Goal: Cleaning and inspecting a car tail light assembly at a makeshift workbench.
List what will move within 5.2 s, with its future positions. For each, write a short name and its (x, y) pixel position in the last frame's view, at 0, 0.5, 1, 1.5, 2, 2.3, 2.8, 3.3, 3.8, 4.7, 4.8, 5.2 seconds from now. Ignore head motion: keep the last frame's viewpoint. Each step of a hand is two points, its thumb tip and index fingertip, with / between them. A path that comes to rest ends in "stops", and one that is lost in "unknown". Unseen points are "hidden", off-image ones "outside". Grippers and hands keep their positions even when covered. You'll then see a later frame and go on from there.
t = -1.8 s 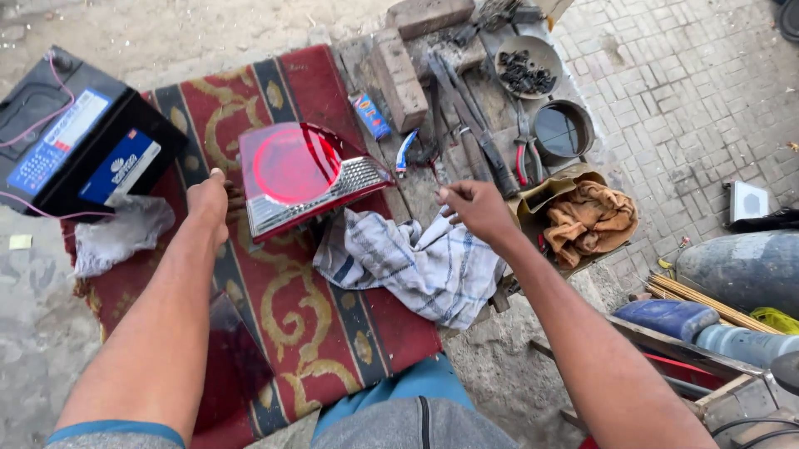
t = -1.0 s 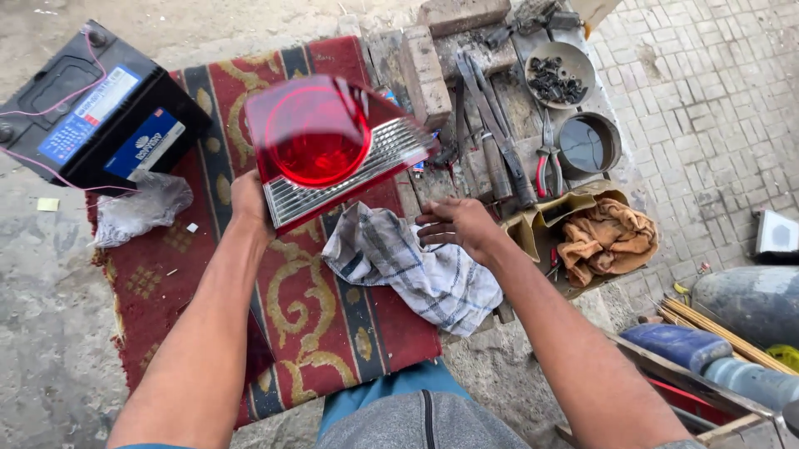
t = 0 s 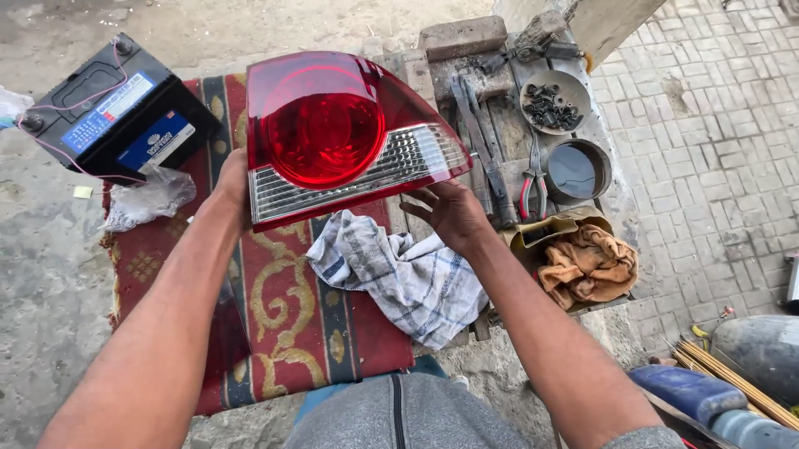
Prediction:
red and clear tail light assembly: (343, 140) (339, 145) (348, 144) (353, 157) (337, 156) (345, 161) (342, 169) (337, 158) (326, 186) (345, 209) (348, 209) (342, 207)
left hand: (286, 153)/(296, 158) (274, 156)/(286, 160) (277, 146)/(286, 152) (278, 160)/(284, 160) (282, 154)/(292, 157) (281, 142)/(289, 150) (260, 129)/(270, 152) (253, 135)/(262, 151) (240, 151)/(245, 160) (260, 157)/(277, 179) (271, 150)/(285, 187) (275, 152)/(284, 189)
right hand: (428, 178)/(418, 167) (426, 188)/(417, 176) (430, 188)/(421, 172) (443, 185)/(428, 175) (444, 176)/(428, 168) (447, 172)/(429, 166) (434, 176)/(421, 173) (436, 175)/(426, 166) (474, 172)/(469, 159) (476, 174)/(435, 162) (467, 169)/(424, 155) (431, 161)/(405, 132)

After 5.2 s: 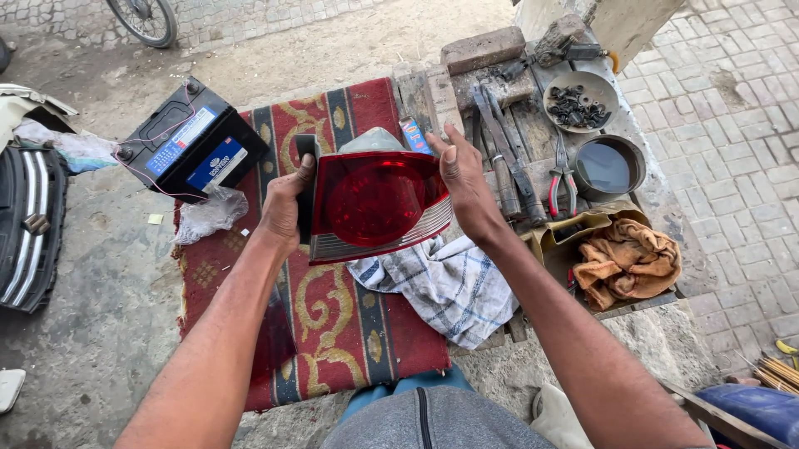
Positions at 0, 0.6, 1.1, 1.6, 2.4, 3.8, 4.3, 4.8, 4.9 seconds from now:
red and clear tail light assembly: (375, 200) (369, 200) (372, 191) (378, 183) (386, 180) (360, 174) (372, 161) (366, 162) (366, 167)
left hand: (317, 154)/(325, 187) (349, 153)/(345, 187) (350, 144)/(354, 182) (344, 129)/(362, 167) (324, 138)/(343, 169) (299, 184)/(314, 184) (301, 160)/(327, 173) (306, 173)/(316, 177) (304, 177)/(317, 179)
right hand: (449, 147)/(428, 129) (377, 188)/(382, 128) (367, 197)/(366, 140) (373, 211)/(373, 146) (445, 173)/(452, 138) (440, 192)/(440, 166) (447, 178)/(446, 173) stops

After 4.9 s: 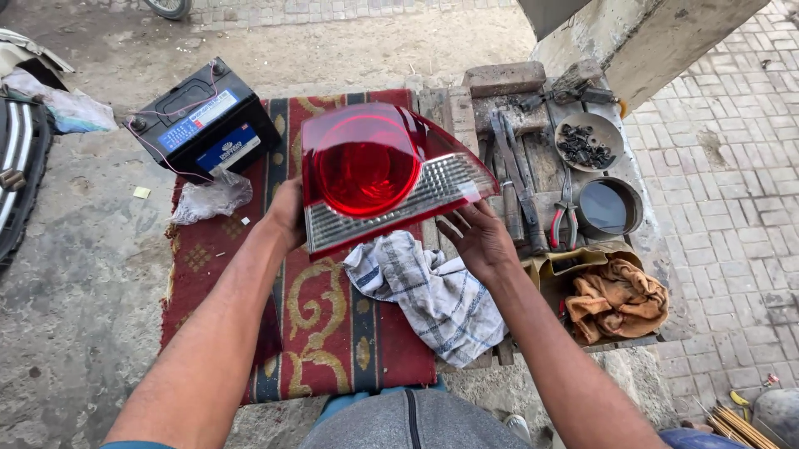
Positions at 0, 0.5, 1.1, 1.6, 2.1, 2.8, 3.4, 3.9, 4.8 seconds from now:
red and clear tail light assembly: (385, 177) (396, 172) (395, 161) (390, 166) (391, 192) (386, 202) (386, 204) (388, 199) (405, 227)
left hand: (320, 178)/(332, 182) (322, 155)/(339, 166) (328, 140)/(339, 136) (327, 150)/(335, 140) (330, 167)/(337, 157) (324, 184)/(328, 167) (321, 184)/(326, 173) (317, 185)/(326, 178) (325, 166)/(344, 170)
right hand: (461, 204)/(465, 190) (462, 210)/(468, 190) (457, 200)/(465, 177) (453, 208)/(462, 181) (450, 219)/(459, 194) (451, 224)/(457, 203) (451, 226)/(456, 205) (459, 223)/(465, 198) (450, 192)/(441, 172)

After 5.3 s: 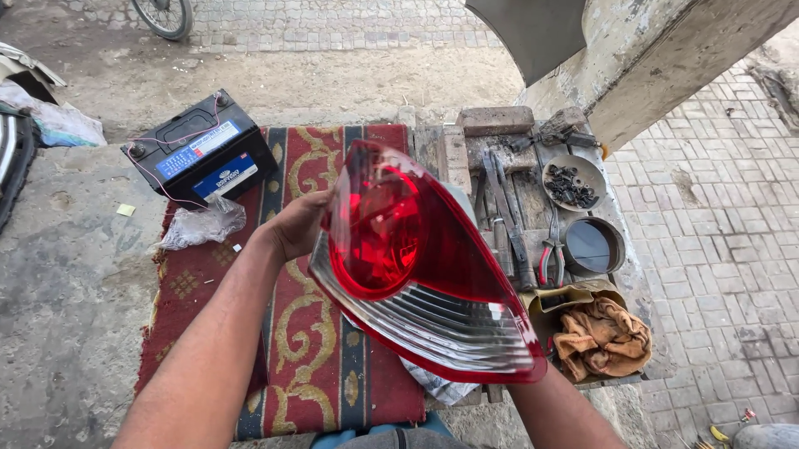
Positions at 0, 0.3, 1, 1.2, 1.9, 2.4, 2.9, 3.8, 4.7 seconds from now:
red and clear tail light assembly: (409, 268) (408, 234) (396, 229) (396, 220) (392, 193) (401, 192) (396, 197) (408, 176) (413, 169)
left hand: (341, 185)/(363, 198) (317, 251)/(327, 259) (394, 222)/(378, 199) (384, 219)/(369, 205) (368, 190)/(373, 177) (364, 182)/(378, 162) (338, 187)/(349, 179) (393, 175)/(389, 172) (352, 154)/(358, 159)
right hand: (437, 237)/(434, 214) (437, 237)/(437, 211) (415, 248)/(426, 236) (419, 243)/(431, 233) (480, 221)/(462, 242) (461, 232)/(449, 246) (450, 238)/(440, 246) (427, 206)/(436, 224) (421, 238)/(434, 201)

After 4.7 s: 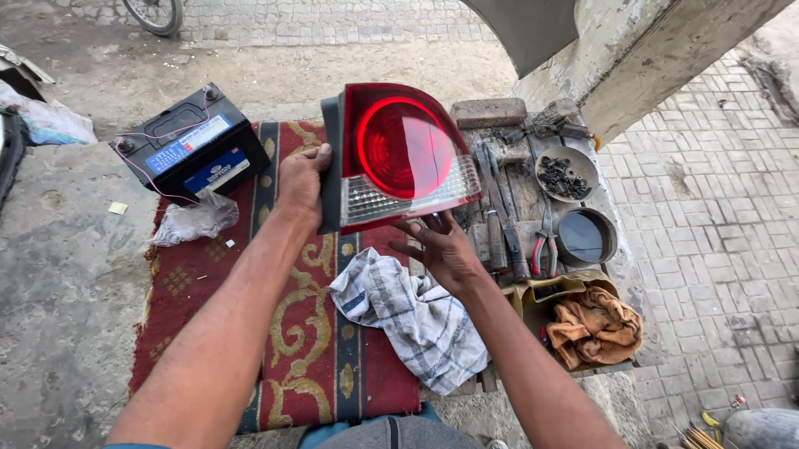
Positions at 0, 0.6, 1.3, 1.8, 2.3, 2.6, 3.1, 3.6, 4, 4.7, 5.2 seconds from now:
red and clear tail light assembly: (399, 160) (389, 174) (387, 179) (387, 181) (385, 177) (379, 177) (369, 176) (364, 176) (352, 188) (333, 183) (302, 198)
dark red plastic lens piece: (255, 362) (255, 362) (255, 362) (255, 362) (255, 362) (255, 362) (255, 362) (255, 362) (284, 337) (346, 286) (387, 255)
left hand: (338, 145)/(344, 150) (323, 157)/(330, 158) (317, 167)/(324, 165) (317, 172)/(324, 167) (322, 175)/(327, 168) (316, 173)/(322, 166) (305, 164)/(311, 165) (303, 162)/(315, 161) (293, 171)/(301, 171) (274, 170)/(284, 173) (265, 211)/(270, 209)
right hand: (408, 229)/(421, 192) (410, 238)/(421, 213) (415, 252)/(423, 212) (411, 242)/(423, 213) (412, 237)/(426, 205) (406, 241)/(420, 210) (380, 312)/(370, 291) (277, 314)/(286, 303) (452, 284)/(447, 257) (384, 256)/(381, 250) (424, 236)/(425, 233)

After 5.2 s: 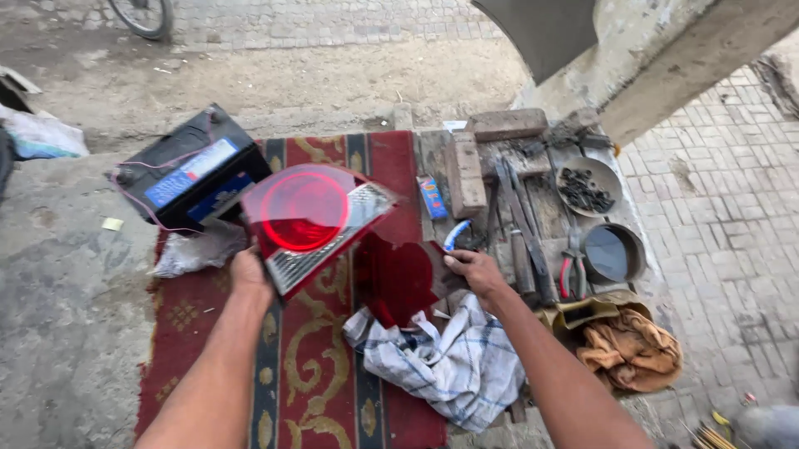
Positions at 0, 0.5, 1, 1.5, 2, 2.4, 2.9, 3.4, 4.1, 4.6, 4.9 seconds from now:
red and clear tail light assembly: (312, 222) (306, 249) (298, 251) (297, 254) (299, 251) (309, 258) (312, 259) (299, 237) (333, 191) (376, 189) (378, 204)
dark red plastic lens piece: (402, 277) (405, 280) (414, 261) (405, 265) stops
left hand: (274, 238)/(279, 236) (264, 267)/(273, 264) (256, 271)/(268, 266) (260, 284)/(266, 281) (276, 310)/(265, 292) (294, 319)/(278, 304) (297, 316)/(289, 303) (277, 289)/(270, 273) (283, 253)/(279, 232) (313, 251)/(313, 224) (317, 263)/(316, 240)
right hand: (444, 259)/(443, 255) (444, 269)/(444, 259) (462, 274)/(462, 265) (445, 289)/(451, 280) (455, 289)/(463, 283) (472, 301)/(473, 299) (454, 299)/(457, 299) (458, 303)/(459, 303) (435, 229)/(418, 235) (438, 220)/(447, 196) (444, 228)/(454, 201)

